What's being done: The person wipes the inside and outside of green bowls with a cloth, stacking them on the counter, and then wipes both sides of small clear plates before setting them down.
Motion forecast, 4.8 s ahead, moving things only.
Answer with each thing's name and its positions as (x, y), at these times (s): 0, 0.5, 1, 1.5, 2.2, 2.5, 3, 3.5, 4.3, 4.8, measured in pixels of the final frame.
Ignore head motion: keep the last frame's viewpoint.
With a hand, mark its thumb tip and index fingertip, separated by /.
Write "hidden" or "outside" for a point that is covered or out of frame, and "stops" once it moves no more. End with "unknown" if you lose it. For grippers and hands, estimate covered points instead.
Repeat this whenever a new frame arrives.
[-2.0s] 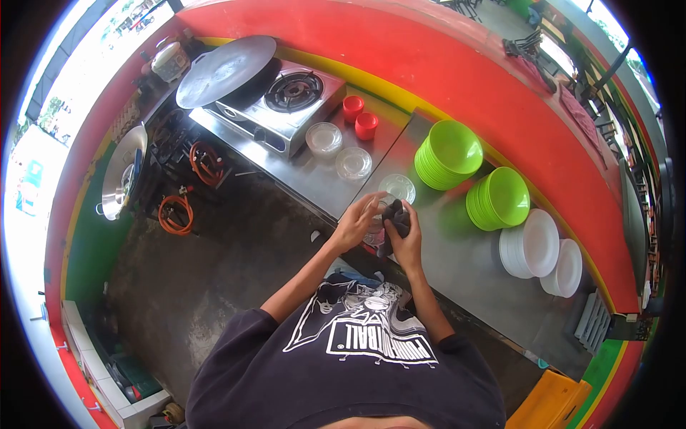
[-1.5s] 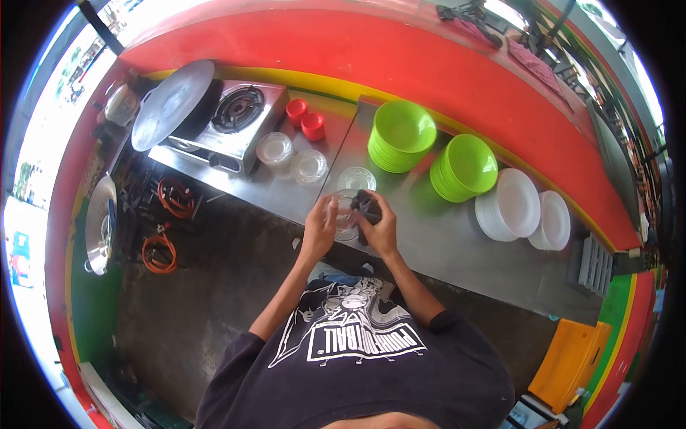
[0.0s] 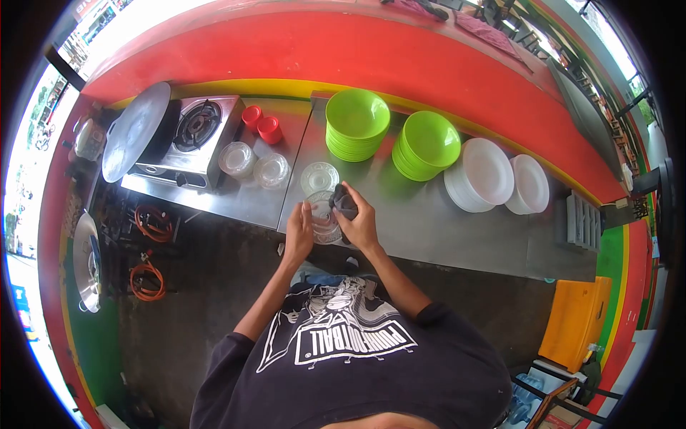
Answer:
dark grey and pink cloth: (344, 204) (331, 208) (331, 214) (300, 203) (264, 194) (272, 178) (308, 199) (323, 206) (341, 200) (340, 196)
small clear plate: (324, 217) (317, 227) (310, 227) (280, 208) (270, 209) (264, 203) (282, 200) (301, 199) (330, 184) (331, 181)
left hand: (307, 202)/(315, 210) (302, 201)/(310, 208) (305, 204)/(316, 211) (257, 191)/(267, 212) (267, 177)/(275, 203) (262, 164)/(264, 192) (275, 179)/(287, 208) (290, 193)/(299, 189) (318, 183)/(312, 173) (319, 177)/(309, 177)
right hand: (334, 211)/(342, 183) (326, 218)/(327, 189) (330, 214)/(320, 199) (312, 182)/(307, 181) (262, 197)/(271, 181) (267, 175)/(279, 165) (316, 180)/(310, 189) (320, 196)/(327, 199) (343, 191)/(352, 192) (342, 188)/(351, 188)

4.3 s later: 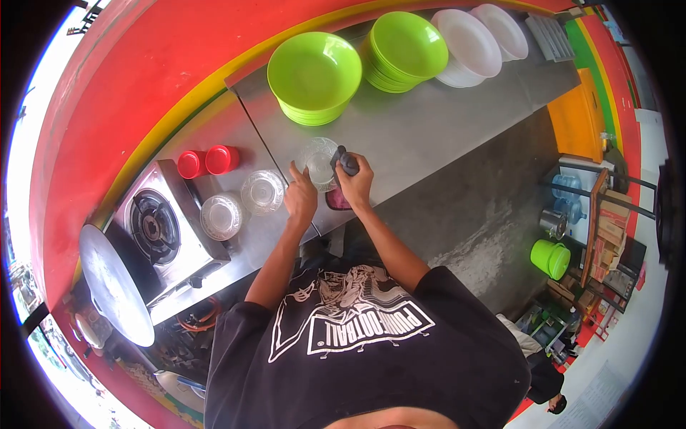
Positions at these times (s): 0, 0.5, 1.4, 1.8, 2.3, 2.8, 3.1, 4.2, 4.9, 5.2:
dark grey and pink cloth: (343, 172) (341, 169) (349, 183) (349, 183) (351, 182) (350, 182) (350, 182) (284, 244) (318, 246) (298, 259)
small clear plate: (264, 191) (264, 191) (267, 190) (268, 190) (270, 189) (275, 183) (277, 185) (290, 245) (291, 259) (297, 277)
left hand: (307, 170)/(291, 164) (302, 164)/(292, 171) (299, 187)/(279, 172) (288, 199)/(257, 170) (292, 199)/(259, 170) (297, 192)/(263, 165) (299, 195)/(264, 168) (271, 240)/(288, 221) (262, 259)/(286, 262) (274, 252)/(290, 256)
right hand: (339, 162)/(347, 155) (336, 160)/(344, 153) (350, 173)/(359, 169) (351, 172)/(361, 169) (352, 172)/(362, 167) (351, 173)/(361, 168) (349, 173)/(361, 167) (280, 246)/(285, 228) (315, 229)/(308, 228) (285, 256)/(292, 244)

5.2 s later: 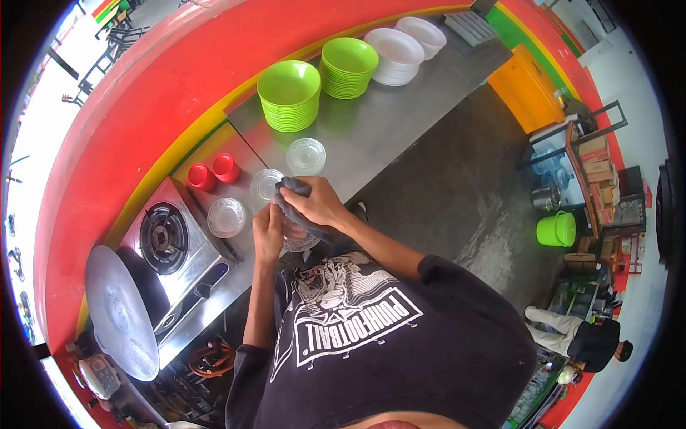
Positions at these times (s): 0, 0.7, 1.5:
dark grey and pink cloth: (295, 201) (309, 211) (315, 226)
left hand: (274, 200)/(289, 211) (256, 202)/(274, 226) (259, 224)/(284, 241)
right hand: (282, 192)/(288, 193) (304, 170)/(295, 175) (321, 189)/(317, 210)

